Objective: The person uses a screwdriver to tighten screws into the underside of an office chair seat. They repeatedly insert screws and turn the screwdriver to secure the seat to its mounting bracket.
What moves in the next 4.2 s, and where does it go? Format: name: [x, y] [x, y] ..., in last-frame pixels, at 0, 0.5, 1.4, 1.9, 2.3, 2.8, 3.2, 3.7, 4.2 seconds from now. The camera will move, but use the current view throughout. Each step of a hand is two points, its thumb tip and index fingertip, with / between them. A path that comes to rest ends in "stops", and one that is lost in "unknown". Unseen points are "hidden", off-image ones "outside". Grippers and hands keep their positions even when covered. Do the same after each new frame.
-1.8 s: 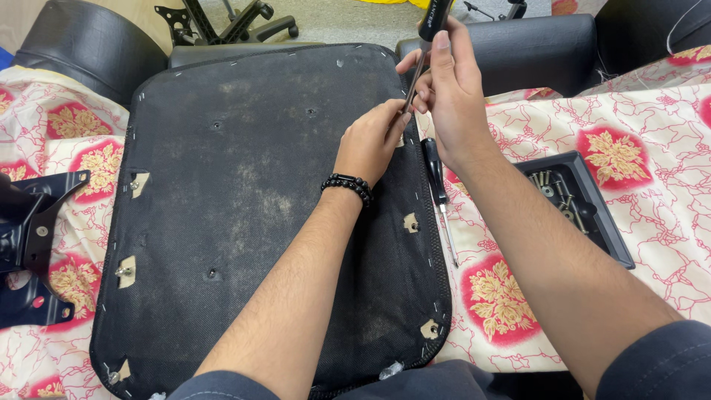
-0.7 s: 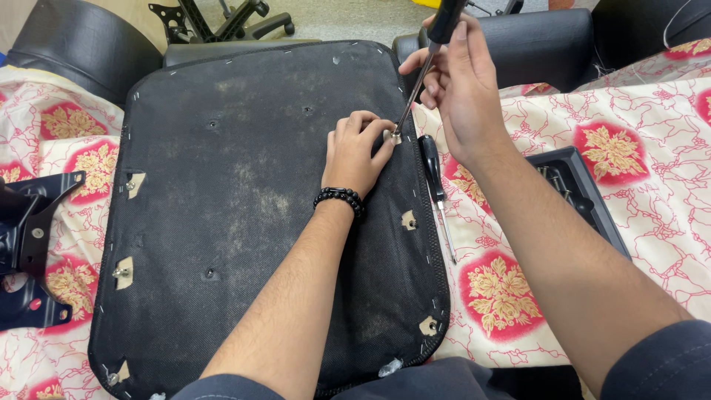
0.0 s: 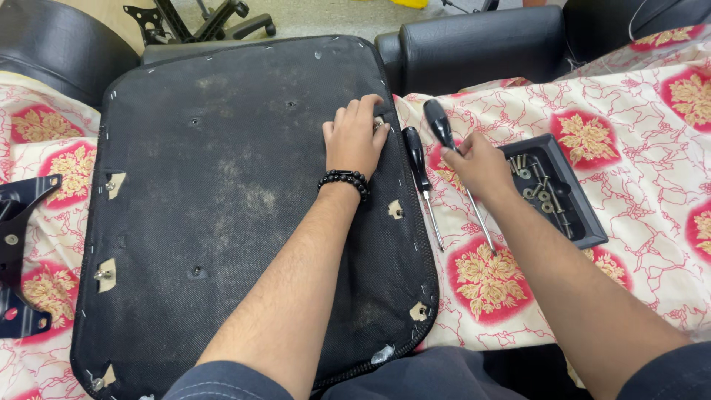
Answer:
large black-handled screwdriver: [457, 161] [450, 181] stops
left hand: [387, 124]/[379, 100] [353, 157]/[349, 135] [354, 159]/[349, 138] stops
right hand: [445, 155]/[464, 156] [372, 130]/[395, 124] [378, 134]/[384, 120] [377, 135]/[380, 123] [384, 141]/[377, 123] [376, 137]/[379, 119] [376, 140]/[375, 120] [383, 145]/[372, 125] [383, 146]/[373, 126]

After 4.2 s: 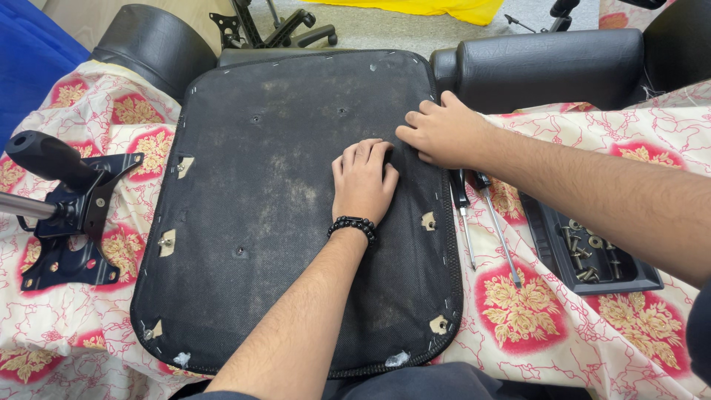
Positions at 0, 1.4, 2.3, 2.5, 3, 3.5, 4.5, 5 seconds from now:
right hand: [421, 154]/[413, 134] [417, 145]/[418, 132] [414, 143]/[420, 129] [415, 140]/[422, 129] [424, 148]/[412, 138] [415, 142]/[424, 132] [418, 148]/[416, 134] [413, 143]/[421, 132]

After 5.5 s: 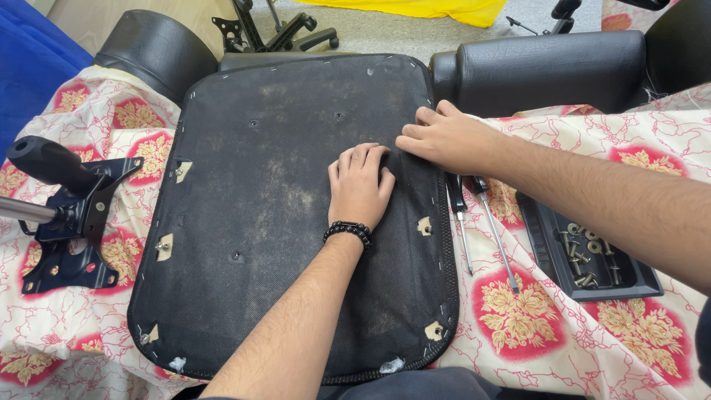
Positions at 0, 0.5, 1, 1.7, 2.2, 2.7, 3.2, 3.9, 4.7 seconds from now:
large black-handled screwdriver: [483, 199] [483, 199] [483, 199] [483, 199] [483, 199] [483, 199] [483, 199] [483, 199] [482, 171]
left hand: [387, 169]/[384, 151] [387, 169]/[384, 152] [388, 169]/[386, 151] [442, 172]/[442, 160] [454, 198]/[455, 172] [317, 212]/[320, 194] [167, 279]/[163, 264] [147, 290]/[142, 275] [142, 299]/[139, 281]
right hand: [424, 151]/[407, 142] [423, 155]/[410, 140] [419, 151]/[426, 142] [550, 168]/[566, 170] [573, 184]/[584, 182] [494, 201]/[499, 195] [457, 230]/[464, 230] [480, 214]/[495, 203] [508, 200]/[523, 183]

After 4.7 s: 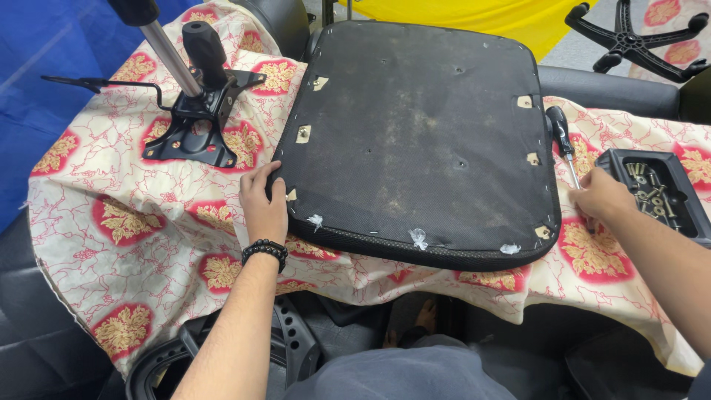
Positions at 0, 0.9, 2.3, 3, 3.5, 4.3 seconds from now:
large black-handled screwdriver: [570, 161] [574, 135] [310, 121] [289, 132] [272, 129] [257, 126]
left hand: [279, 180]/[278, 166] [275, 188]/[285, 174] [286, 194]/[285, 181] [297, 186]/[292, 175] [293, 187]/[289, 179] [296, 185]/[288, 183]
right hand: [574, 198]/[587, 188] [558, 165]/[559, 166] [301, 141]/[300, 145] [283, 152]/[284, 156] [267, 121]/[280, 111] [269, 124]/[262, 106]

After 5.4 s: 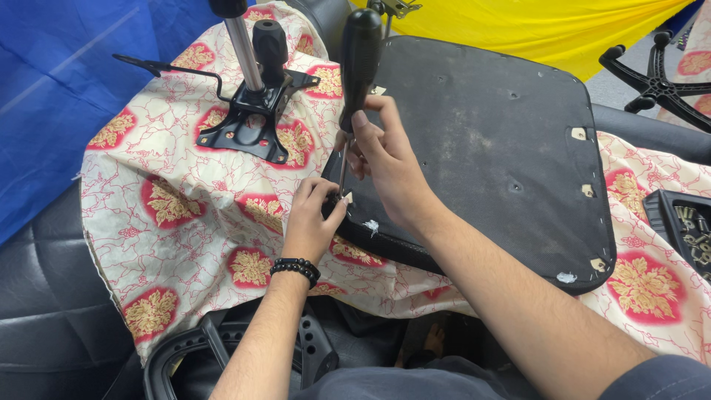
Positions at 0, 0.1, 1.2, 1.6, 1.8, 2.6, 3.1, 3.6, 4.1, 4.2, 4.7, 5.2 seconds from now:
large black-handled screwdriver: [349, 124] [349, 125] [362, 120] [353, 120] [356, 119] [358, 119] [358, 118] [361, 118] [365, 113] [362, 113] [381, 94] [453, 161]
left hand: [344, 202]/[336, 191] [344, 203]/[337, 191] [342, 200]/[336, 189] [343, 201]/[337, 189] [342, 201]/[336, 190] [343, 200]/[335, 191] [341, 200]/[334, 189] [339, 199]/[335, 188] [333, 202]/[335, 188] [334, 203]/[335, 188] [339, 199]/[332, 188] [339, 190]/[326, 174]
right hand: [362, 114]/[347, 111] [364, 112]/[341, 114] [370, 112]/[354, 111] [364, 112]/[343, 111] [363, 111]/[351, 107] [365, 111]/[354, 105] [359, 113]/[357, 101] [366, 117]/[356, 105] [376, 107]/[361, 104] [379, 103]/[356, 100] [394, 90]/[388, 79] [440, 142]/[454, 142]

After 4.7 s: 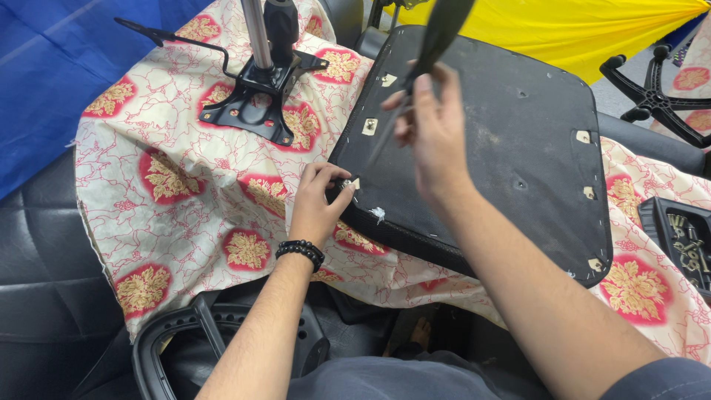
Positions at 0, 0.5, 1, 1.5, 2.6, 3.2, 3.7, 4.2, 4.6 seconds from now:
large black-handled screwdriver: [413, 83] [467, 159] [462, 165] stops
left hand: [351, 188]/[345, 177] [352, 180]/[340, 162] [344, 181]/[343, 164] [335, 177]/[332, 160] [333, 181]/[335, 166] [332, 196]/[326, 176] stops
right hand: [426, 80]/[418, 69] [455, 139]/[469, 141] [388, 162]/[395, 156] [346, 188]/[351, 181] [341, 194]/[347, 178] [338, 196]/[342, 181] [339, 196]/[346, 179] stops

